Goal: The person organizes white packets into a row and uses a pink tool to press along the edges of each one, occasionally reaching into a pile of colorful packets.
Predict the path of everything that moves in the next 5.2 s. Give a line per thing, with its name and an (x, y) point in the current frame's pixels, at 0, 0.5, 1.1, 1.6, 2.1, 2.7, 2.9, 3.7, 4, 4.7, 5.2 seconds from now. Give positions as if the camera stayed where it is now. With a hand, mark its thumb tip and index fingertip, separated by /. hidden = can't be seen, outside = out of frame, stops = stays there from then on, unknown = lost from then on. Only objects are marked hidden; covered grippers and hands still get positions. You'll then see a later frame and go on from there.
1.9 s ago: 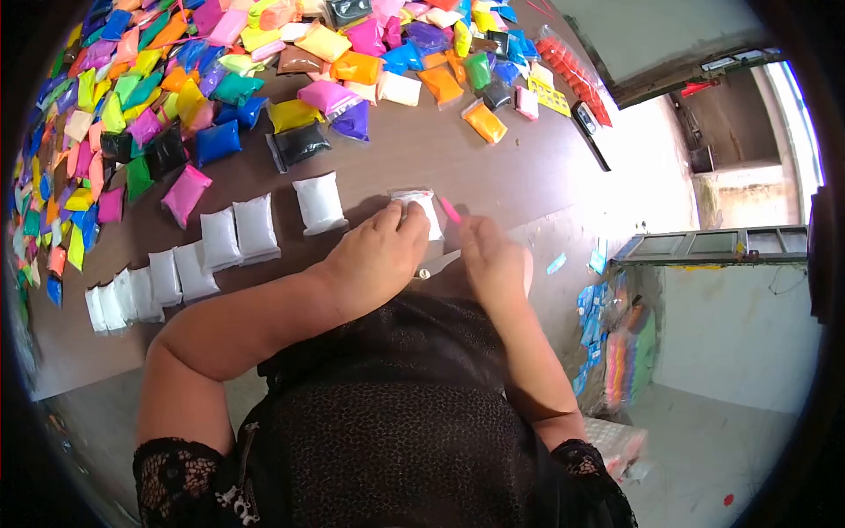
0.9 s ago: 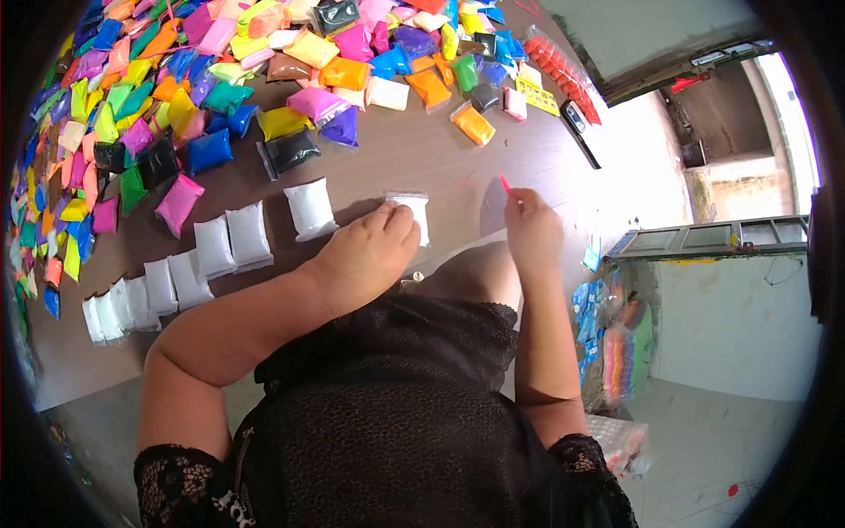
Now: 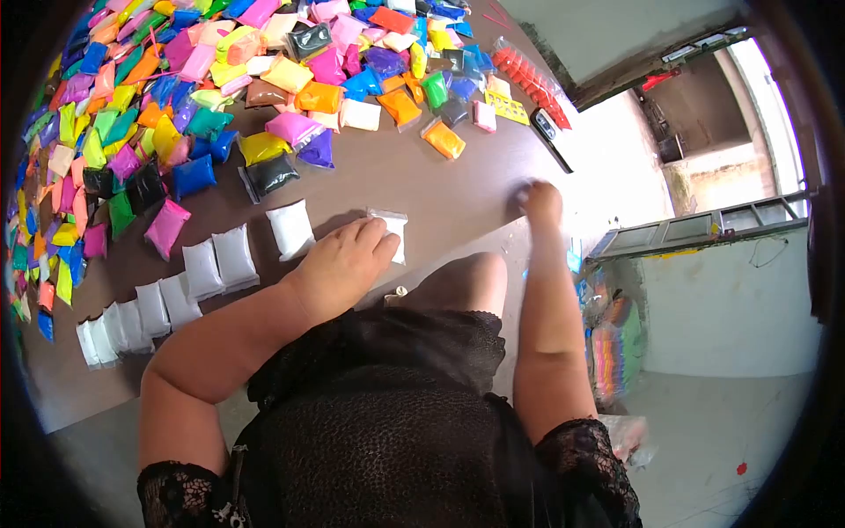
pink plastic tool: (523, 195) (525, 212) (575, 219) (445, 207) (445, 205) (401, 224) (406, 239) (380, 227) (396, 211) (406, 215) (429, 209)
left hand: (379, 265)/(390, 239) (382, 269)/(395, 236) (377, 256)/(397, 228) (378, 242)/(385, 219) (382, 265)/(392, 243) (374, 260)/(386, 241) (377, 274)/(388, 248) (378, 276)/(381, 245) (381, 272)/(385, 247) (378, 276)/(389, 245) (381, 261)/(397, 212)
right hand: (530, 193)/(528, 189) (523, 224)/(524, 215) (569, 225)/(573, 221) (456, 220)/(454, 217) (446, 219)/(452, 222) (409, 232)/(411, 238) (417, 249)/(421, 250) (407, 225)/(410, 217) (413, 217)/(418, 213) (417, 230)/(423, 227) (438, 220)/(440, 222)

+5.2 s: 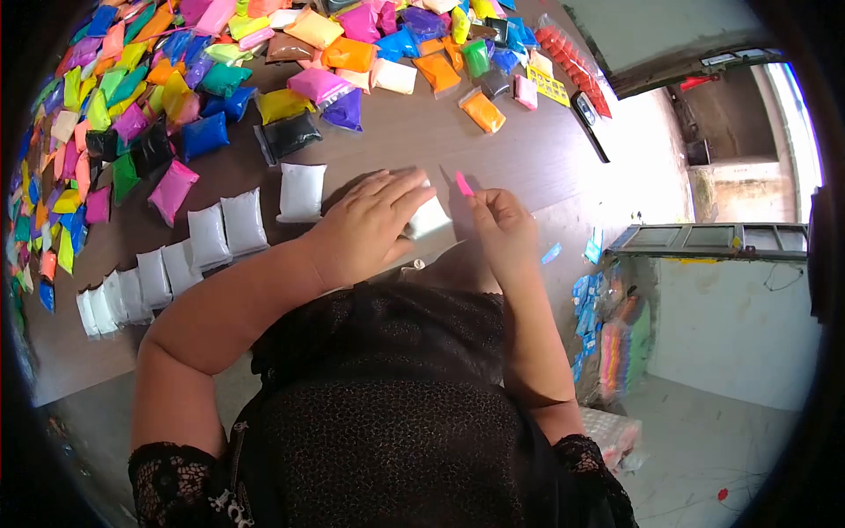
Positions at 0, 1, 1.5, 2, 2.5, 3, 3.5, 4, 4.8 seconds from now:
white clay packet: (424, 216) (429, 211) (433, 207) (430, 208) (429, 208) stops
pink plastic tool: (463, 185) (447, 191) (468, 187) (467, 199) (457, 190) (450, 200) (441, 186) (476, 183) (434, 188)
left hand: (407, 238)/(430, 186) (408, 244)/(423, 223) (409, 243)/(425, 221) (411, 246)/(423, 227) (405, 242)/(422, 224) (407, 227)/(425, 209) (410, 227)/(421, 209) (409, 245)/(426, 219) (402, 245)/(424, 219)
right hand: (472, 198)/(474, 200) (457, 206)/(463, 208) (474, 206)/(476, 205) (477, 214)/(481, 215) (463, 210)/(469, 208) (429, 243)/(441, 209) (435, 208)/(444, 212) (475, 202)/(476, 186) (454, 199)/(452, 191)

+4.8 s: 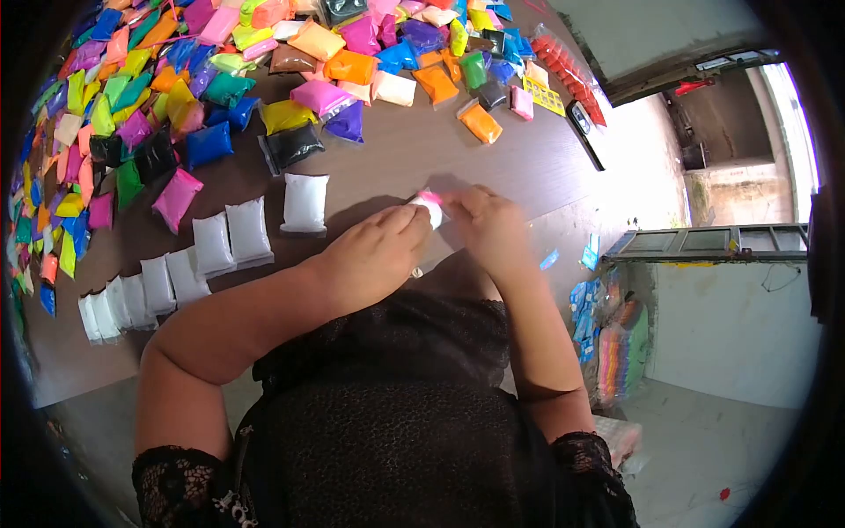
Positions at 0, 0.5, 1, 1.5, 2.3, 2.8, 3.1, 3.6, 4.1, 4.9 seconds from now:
white clay packet: (425, 213) (428, 203) (429, 212) (431, 207) (434, 164) (441, 171) (422, 155) (430, 173) (433, 167) (435, 168)
pink plastic tool: (433, 198) (465, 183) (456, 191) (472, 163) (477, 147) (498, 143) (480, 144) (467, 153) (465, 156) (480, 147)
left hand: (403, 253)/(424, 228) (406, 253)/(424, 231) (407, 258)/(422, 242) (417, 264)/(442, 227) (427, 165)/(433, 152) (439, 178)/(436, 153) (423, 166)/(413, 136) (445, 191)/(444, 168) (447, 185)/(447, 170) (448, 184)/(447, 166)
right hand: (453, 208)/(451, 200) (474, 198)/(476, 189) (466, 209)/(466, 204) (472, 180)/(473, 171) (464, 160)/(458, 148) (476, 154)/(467, 154) (467, 159)/(456, 154) (452, 166)/(446, 167) (447, 173)/(444, 171) (468, 156)/(462, 171)

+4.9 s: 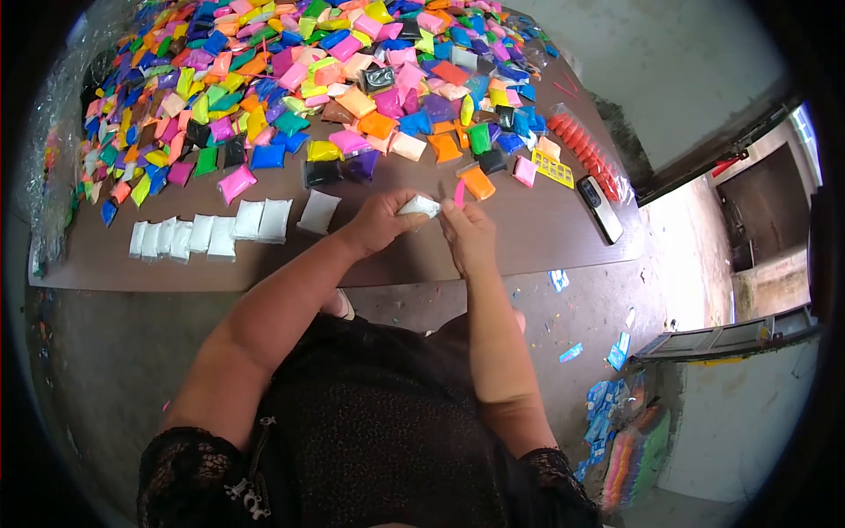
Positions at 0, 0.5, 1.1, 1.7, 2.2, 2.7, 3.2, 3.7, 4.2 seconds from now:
pink plastic tool: (459, 194) (458, 197) (441, 203) (459, 199) (458, 204) stops
left hand: (426, 219)/(431, 207) (417, 199)/(425, 196) (420, 197)/(428, 194) (421, 221)/(425, 200) (422, 215)/(425, 199) (421, 213)/(426, 205) (416, 207)/(422, 205) (424, 207)/(429, 205) (427, 211)/(430, 205)
right hand: (448, 201)/(443, 213) (445, 204)/(440, 208) (427, 217)/(430, 215) (441, 207)/(438, 204) (437, 213)/(435, 208) (434, 217)/(435, 208) (430, 220)/(432, 212) (440, 210)/(444, 201) (434, 217)/(434, 213)

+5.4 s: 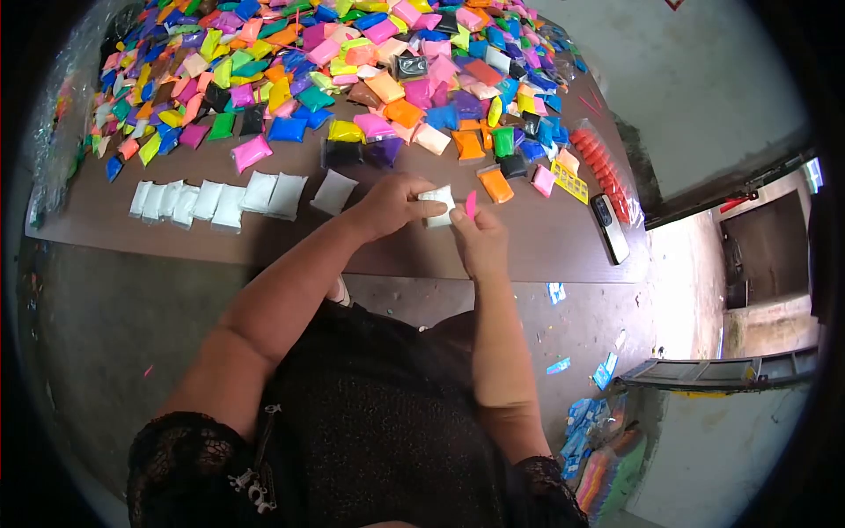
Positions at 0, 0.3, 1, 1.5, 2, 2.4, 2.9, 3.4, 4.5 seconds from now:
left hand: (441, 216)/(440, 203) (442, 206)/(446, 197) (440, 195)/(448, 193) (445, 199)/(451, 193) (442, 194)/(449, 187) (444, 199)/(449, 195) (440, 191)/(447, 195) (442, 213)/(451, 200) (442, 200)/(448, 191)

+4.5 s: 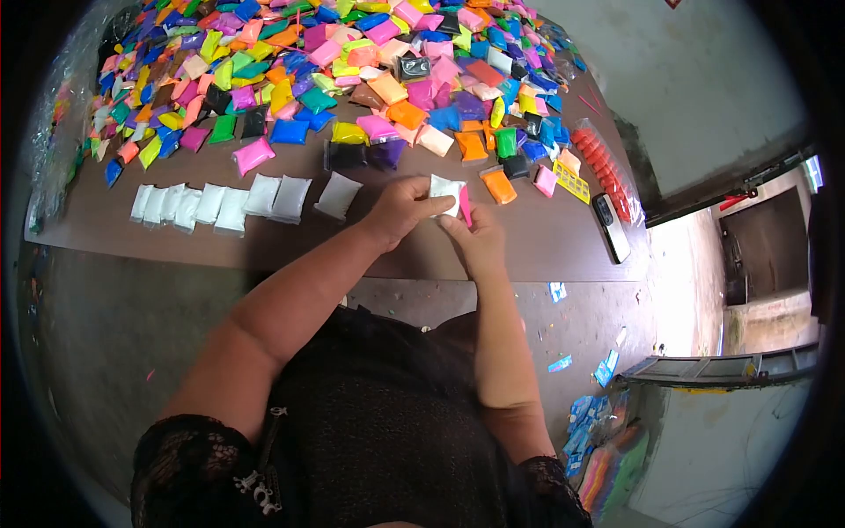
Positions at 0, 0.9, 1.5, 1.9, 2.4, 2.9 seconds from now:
white clay packet: (446, 195) (445, 206) (445, 223) (444, 206) stops
left hand: (447, 202)/(453, 192) (436, 185)/(439, 183) (450, 229)/(454, 214) (442, 208)/(445, 192) (441, 213)/(444, 196) (447, 229)/(454, 208)
right hand: (449, 214)/(453, 207) (450, 220)/(448, 213) (466, 207)/(461, 203) (457, 211)/(458, 204) (446, 219)/(449, 207) (452, 216)/(454, 208)

